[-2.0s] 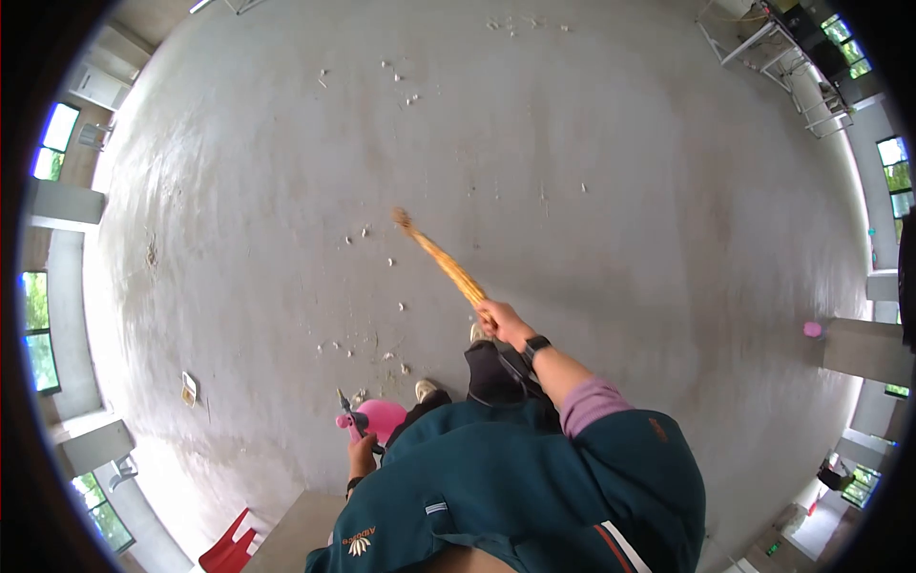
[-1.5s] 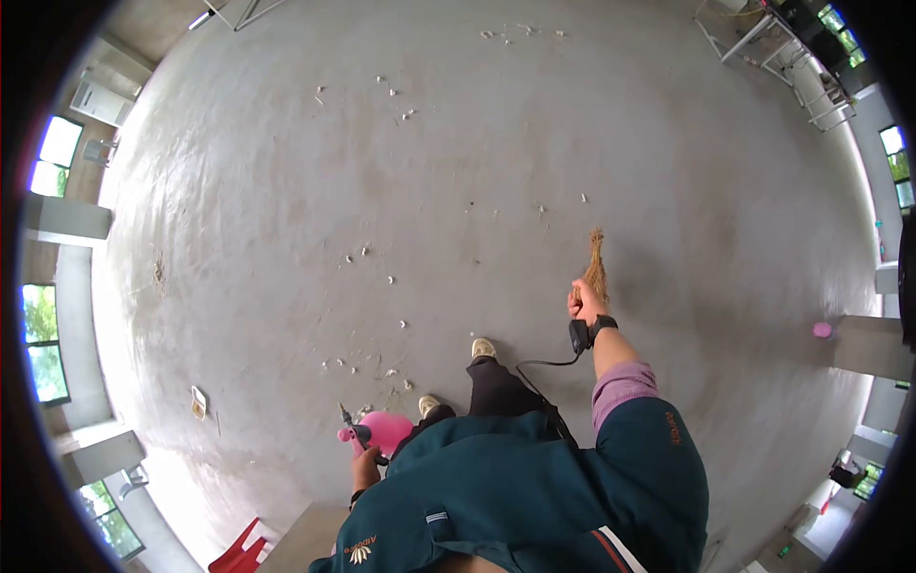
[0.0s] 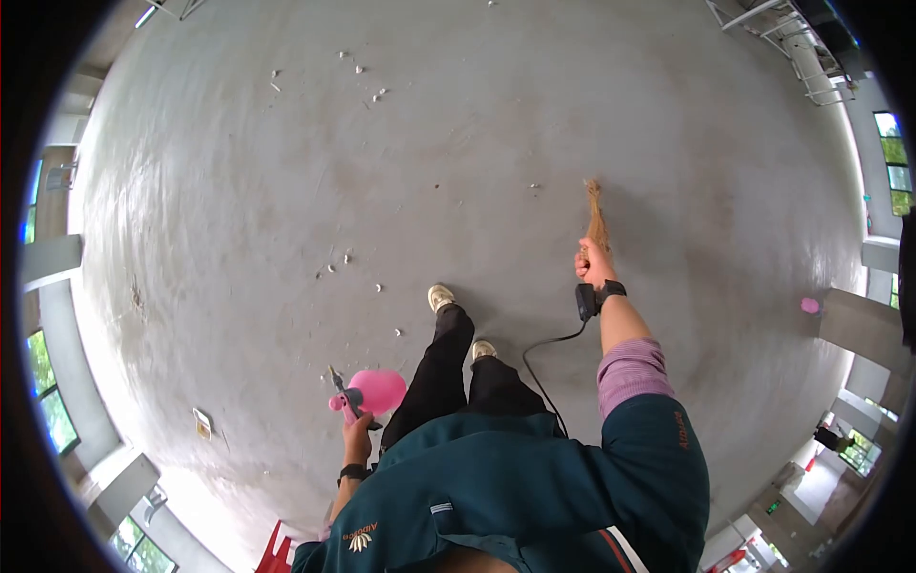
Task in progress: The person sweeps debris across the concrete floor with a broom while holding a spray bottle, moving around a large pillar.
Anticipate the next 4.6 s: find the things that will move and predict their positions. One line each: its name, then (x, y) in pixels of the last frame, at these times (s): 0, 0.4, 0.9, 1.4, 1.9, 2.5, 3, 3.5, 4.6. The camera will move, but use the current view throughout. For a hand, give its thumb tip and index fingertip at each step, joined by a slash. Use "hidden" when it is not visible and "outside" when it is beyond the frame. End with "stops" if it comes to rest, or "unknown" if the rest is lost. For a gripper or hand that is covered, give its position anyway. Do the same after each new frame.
straw broom: (595, 222) (448, 212) (474, 162) (621, 146) (482, 152) (586, 114) (536, 86) (400, 69) (448, 27)
pink spray bottle: (369, 393) (364, 375) (394, 344) (417, 319) (426, 334) (419, 297) (381, 254) (355, 214) (412, 153)
left hand: (369, 415)/(366, 408) (366, 393)/(362, 387) (398, 363)/(393, 358) (424, 343)/(416, 337) (434, 355)/(429, 354) (424, 315)/(419, 315) (386, 272)/(383, 272) (357, 227)/(353, 225) (417, 165)/(411, 167)
right hand: (582, 239)/(585, 250) (428, 282)/(436, 290) (525, 220)/(535, 226) (609, 166)/(614, 174) (498, 195)/(510, 200) (586, 150)/(591, 159) (518, 117)/(523, 124) (451, 83)/(460, 91) (466, 50)/(475, 56)

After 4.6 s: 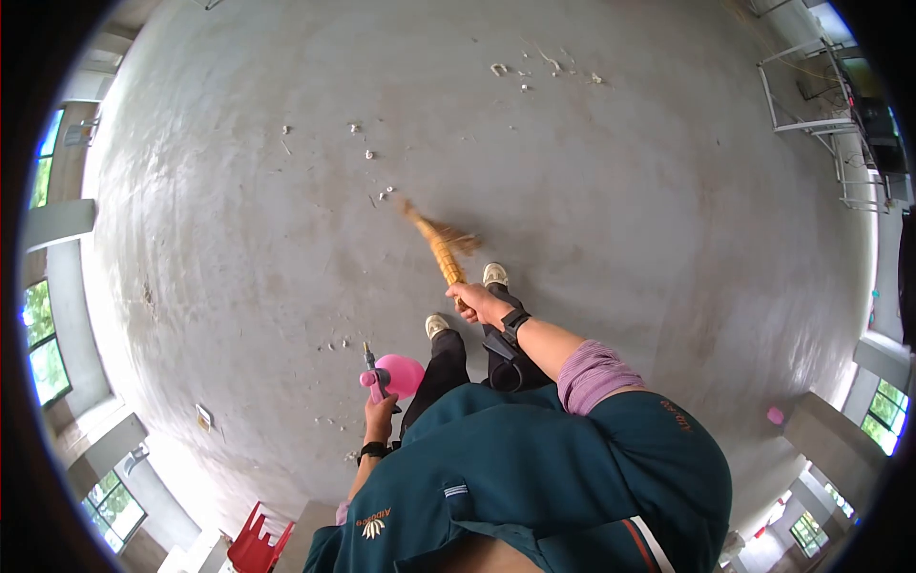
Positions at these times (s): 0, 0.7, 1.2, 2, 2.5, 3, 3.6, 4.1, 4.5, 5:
straw broom: (439, 244) (564, 210) (515, 202) (597, 112) (491, 64) (636, 64) (595, 28) (482, 40) (390, 84) (402, 85)
pink spray bottle: (394, 377) (395, 370) (396, 343) (386, 248) (393, 164) (442, 133) (469, 137) (434, 186) (410, 239) (416, 239)
pile of white scraps and straw bits: (541, 69) (541, 69) (541, 69) (541, 69) (541, 69) (541, 69) (535, 63) (466, 80) (381, 132) (377, 138)
left hand: (396, 396)/(392, 390) (398, 387)/(394, 383) (401, 358)/(397, 356) (390, 264)/(387, 262) (392, 179)/(388, 179) (443, 144)/(436, 145) (477, 151)/(471, 153) (443, 199)/(439, 201) (423, 247)/(417, 248) (426, 248)/(421, 251)
right hand: (451, 289)/(460, 295) (554, 242)/(559, 250) (560, 232)/(566, 244) (594, 131)/(597, 142) (543, 96)/(547, 105) (646, 87)/(646, 95) (593, 44)/(597, 52) (488, 72)/(496, 77) (424, 87)/(434, 94) (451, 83)/(462, 88)

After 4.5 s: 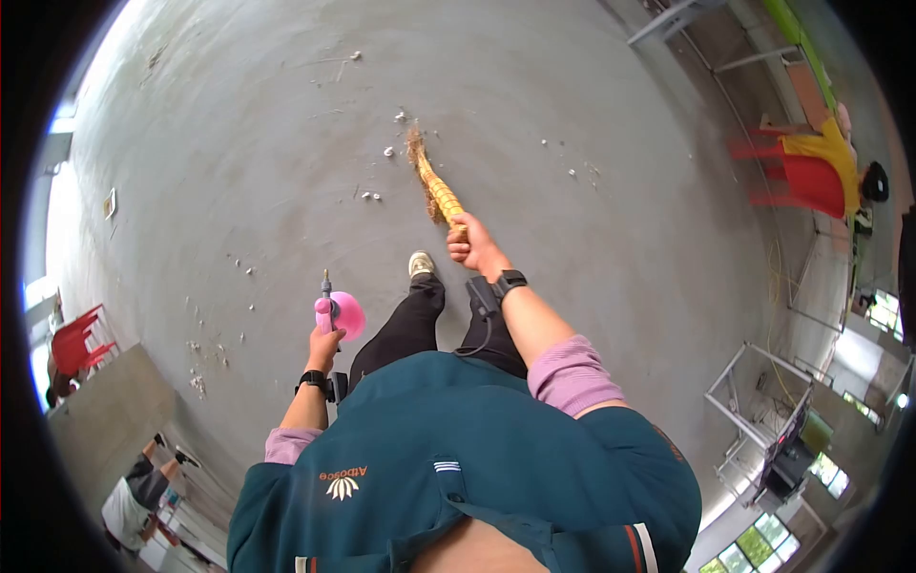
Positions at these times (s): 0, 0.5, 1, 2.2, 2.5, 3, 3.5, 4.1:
straw broom: (432, 182) (436, 204) (498, 205) (638, 173) (550, 133) (456, 124) (496, 134) (493, 68)
pink spray bottle: (339, 314) (344, 316) (349, 287) (440, 266) (413, 270) (363, 284) (383, 272) (404, 275)
left hand: (343, 330)/(339, 324) (345, 332)/(341, 326) (352, 300)/(348, 294) (440, 293)/(433, 285) (414, 295)/(409, 289) (371, 300)/(364, 297) (393, 290)/(387, 289) (417, 288)/(410, 282)
right hand: (454, 217)/(455, 229) (471, 250)/(475, 259) (525, 261)/(524, 271) (615, 181)/(615, 190) (531, 169)/(534, 179) (501, 181)/(509, 190) (550, 191)/(551, 204) (590, 147)/(578, 159)

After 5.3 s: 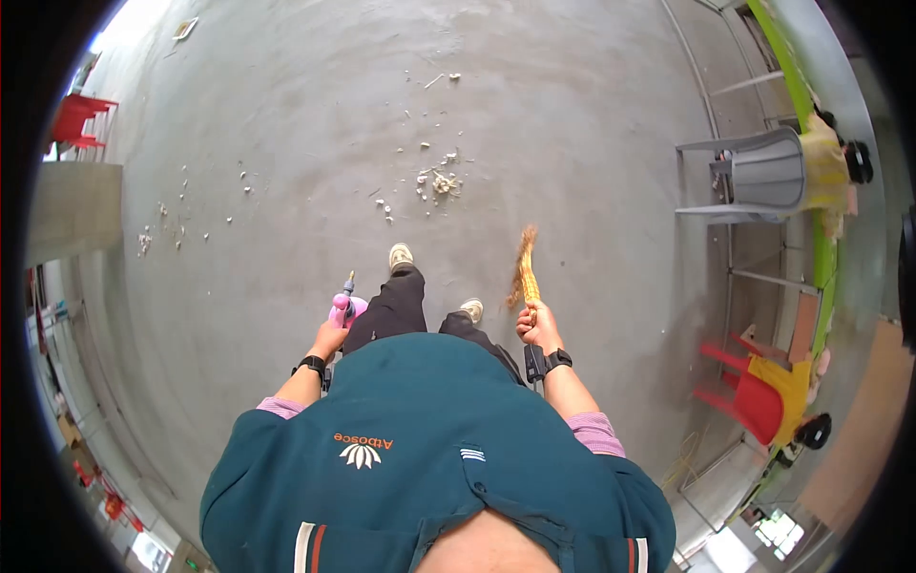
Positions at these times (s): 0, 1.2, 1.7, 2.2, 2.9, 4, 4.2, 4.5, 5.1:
straw broom: (525, 269) (447, 122) (441, 87) (419, 46) (366, 229) (373, 118) (372, 76) (368, 117) (388, 105)
pink spray bottle: (348, 309) (308, 272) (335, 259) (391, 283) (457, 342) (470, 323) (469, 318) (473, 318) (467, 305)
pile of white scraps and straw bits: (442, 183) (442, 183) (442, 183) (442, 183) (442, 183) (442, 183) (395, 90) (399, 74) (399, 74)
left hand: (351, 330)/(347, 325) (314, 290)/(311, 288) (345, 278)/(338, 276) (408, 294)/(404, 302) (476, 333)/(468, 341) (490, 324)/(486, 333) (489, 322)/(485, 331) (490, 321)/(487, 330) (487, 306)/(481, 317)
right hand: (529, 301)/(530, 307) (481, 152)/(478, 162) (449, 97)/(454, 103) (471, 64)/(478, 71) (422, 205)/(432, 204) (400, 80)/(404, 80) (397, 86)/(404, 83) (413, 122)/(419, 122) (410, 70)/(416, 69)

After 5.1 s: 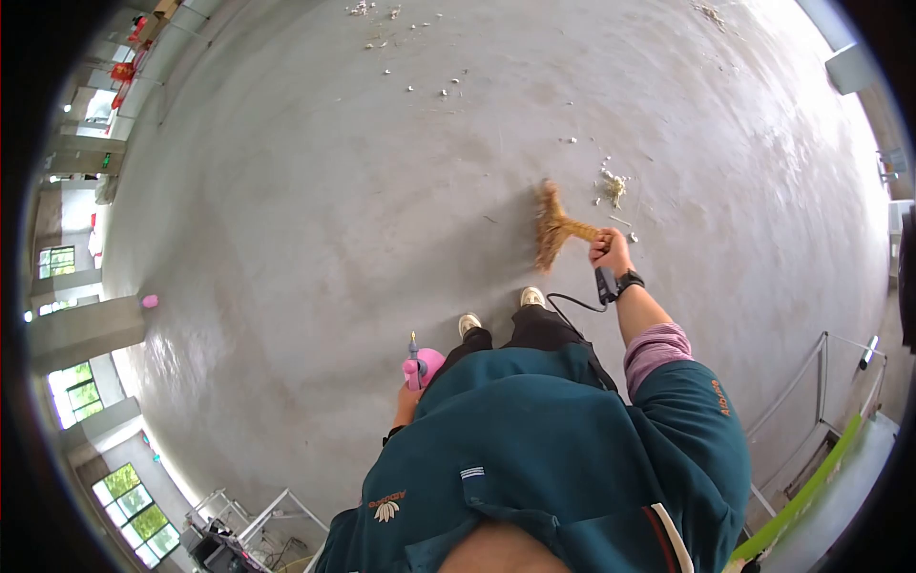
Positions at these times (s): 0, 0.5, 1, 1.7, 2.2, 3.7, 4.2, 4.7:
straw broom: (560, 226) (547, 194) (406, 219) (440, 137) (341, 185) (331, 107) (376, 88) (403, 45)
pink spray bottle: (422, 367) (427, 366) (404, 364) (370, 325) (381, 327) (352, 249) (341, 256) (341, 240)
left hand: (428, 384)/(419, 380) (438, 380)/(431, 383) (414, 379)/(412, 380) (373, 336)/(373, 339) (385, 340)/(384, 344) (352, 257)/(354, 265) (342, 262)/(343, 269) (333, 256)/(336, 263)
right hand: (602, 229)/(605, 234) (534, 233)/(540, 238) (436, 208)/(442, 214) (429, 199)/(435, 201) (364, 182)/(369, 184) (346, 107)/(354, 109) (415, 72)/(416, 75) (404, 63)/(407, 67)

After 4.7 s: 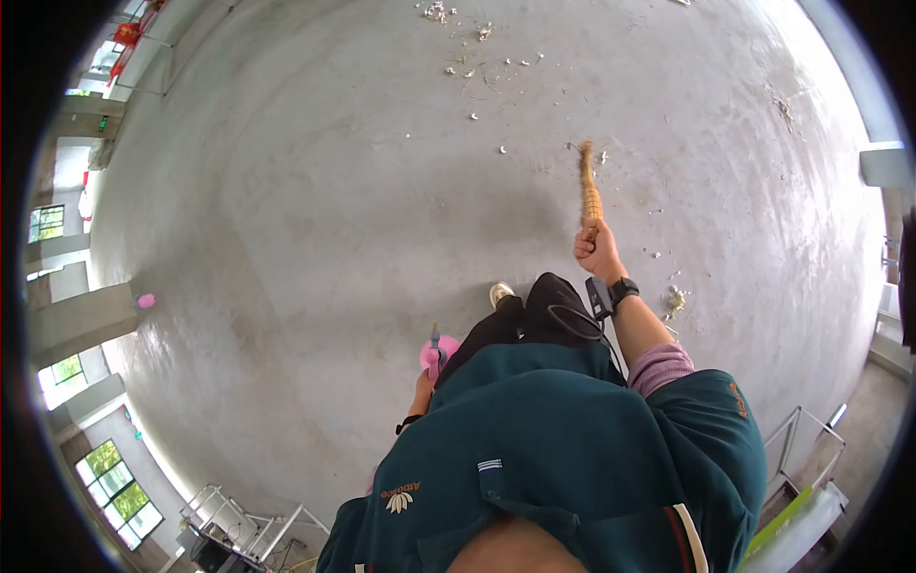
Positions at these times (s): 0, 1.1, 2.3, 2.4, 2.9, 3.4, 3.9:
straw broom: (590, 191) (571, 136) (437, 103) (413, 110) (439, 88) (527, 52) (378, 58)
pink spray bottle: (439, 355) (453, 321) (413, 268) (406, 271) (378, 259) (375, 229) (369, 219)
left hand: (435, 377)/(432, 377) (453, 337)/(446, 341) (417, 283)/(417, 291) (405, 281)/(405, 289) (378, 270)/(374, 278) (375, 242)/(369, 249) (369, 229)/(365, 240)
right hand: (588, 221)/(592, 230) (632, 150)/(634, 158) (464, 123)/(475, 129) (434, 125)/(444, 130) (484, 81)/(489, 87) (513, 70)/(515, 78) (396, 61)/(400, 67)

